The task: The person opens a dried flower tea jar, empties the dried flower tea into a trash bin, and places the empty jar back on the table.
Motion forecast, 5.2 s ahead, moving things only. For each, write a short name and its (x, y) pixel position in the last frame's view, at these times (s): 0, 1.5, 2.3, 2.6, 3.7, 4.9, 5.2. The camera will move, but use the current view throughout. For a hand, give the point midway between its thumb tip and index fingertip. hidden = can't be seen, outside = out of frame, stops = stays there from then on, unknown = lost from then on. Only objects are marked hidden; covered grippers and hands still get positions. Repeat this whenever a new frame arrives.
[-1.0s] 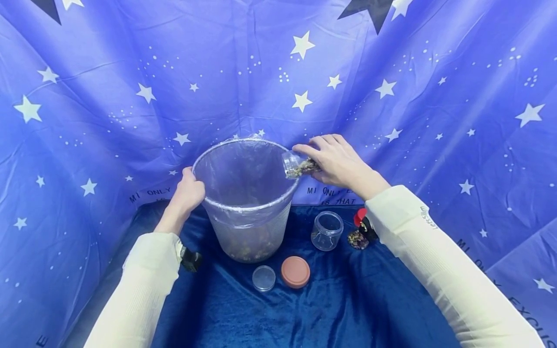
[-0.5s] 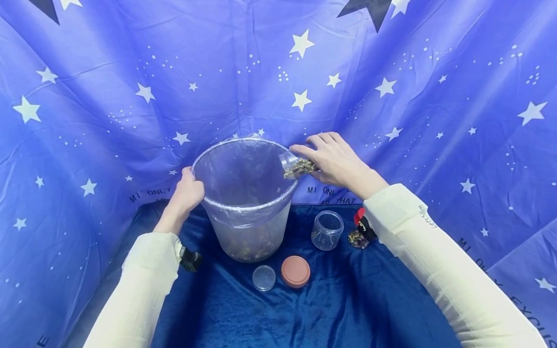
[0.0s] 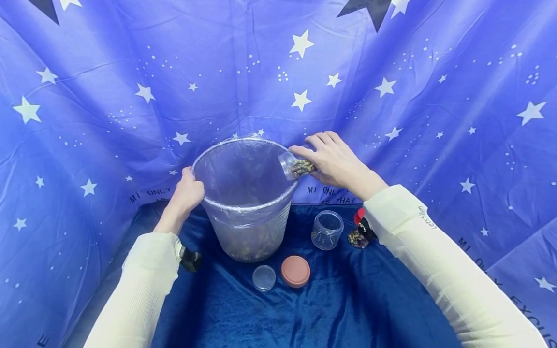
tall clear plastic jar: (302, 164) (296, 164) (300, 162) (302, 163) (293, 164) (287, 165) (286, 165)

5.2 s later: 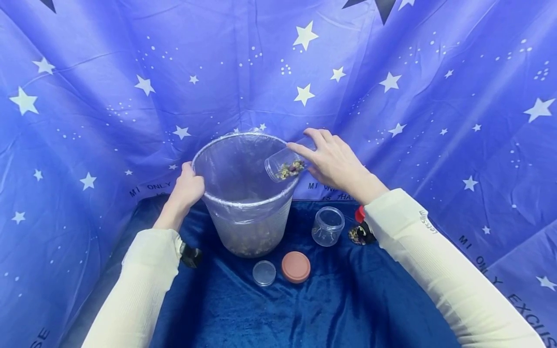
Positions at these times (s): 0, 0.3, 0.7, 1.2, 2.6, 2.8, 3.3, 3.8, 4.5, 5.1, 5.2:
right hand: (305, 154) (307, 155) (310, 156) (314, 155) (290, 149) (289, 150) (297, 151) (303, 154) (313, 159) stops

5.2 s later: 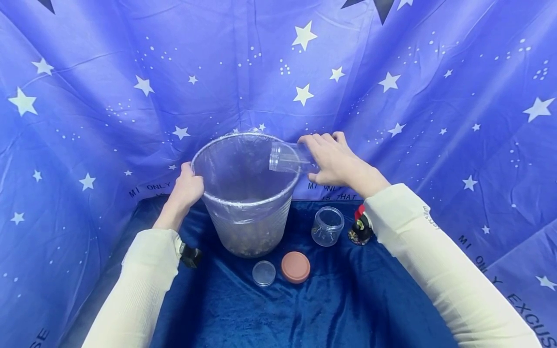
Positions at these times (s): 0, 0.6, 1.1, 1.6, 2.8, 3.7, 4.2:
tall clear plastic jar: (294, 159) (296, 156) (302, 155) (309, 155) (329, 164) (344, 181) (347, 189)
right hand: (312, 158) (311, 156) (315, 155) (320, 155) (338, 165) (351, 180) (354, 188)

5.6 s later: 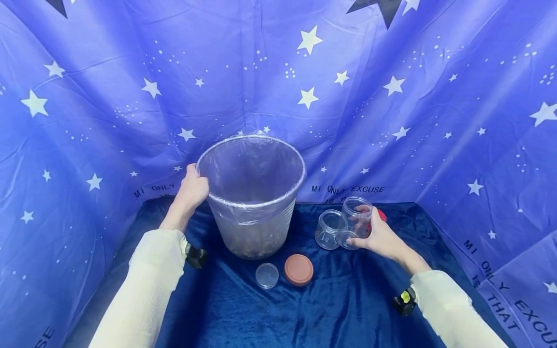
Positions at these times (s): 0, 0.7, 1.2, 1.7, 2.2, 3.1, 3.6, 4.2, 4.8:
tall clear plastic jar: (354, 223) (352, 231) (348, 243) (347, 249) (345, 254) stops
right hand: (359, 225) (358, 233) (354, 243) (352, 250) (352, 255) (352, 259) stops

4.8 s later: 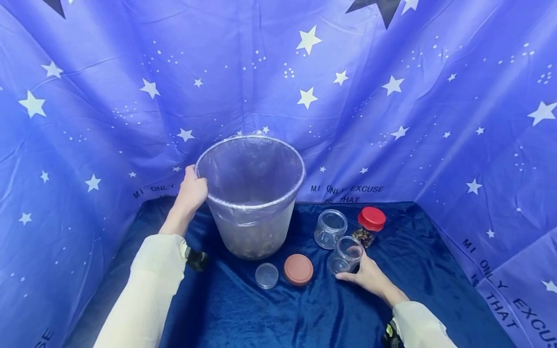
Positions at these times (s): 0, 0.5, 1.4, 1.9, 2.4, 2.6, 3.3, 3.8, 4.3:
left hand: (205, 171) (203, 170) (204, 164) (208, 157) (260, 174) (279, 183) (324, 215) (332, 230) (332, 231)
right hand: (350, 263) (350, 265) (366, 263) (368, 258) (374, 260) (376, 258) (380, 253) (382, 252) (387, 241)

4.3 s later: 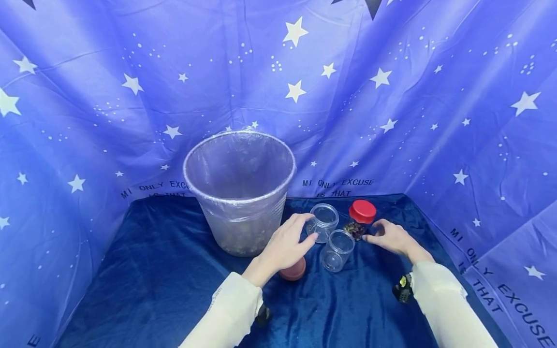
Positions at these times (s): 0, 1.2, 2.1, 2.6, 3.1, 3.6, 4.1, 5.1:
red-lidded jar of dried flower tea: (359, 220) (357, 220) (354, 224) (356, 221) (358, 214) (354, 209) (343, 205) (320, 213)
left hand: (322, 225) (315, 232) (310, 237) (310, 236) (308, 235) (307, 229) (309, 225) (312, 215)
right hand: (377, 234) (369, 220) (365, 223) (368, 223) (369, 217) (364, 211) (353, 207) (329, 213)

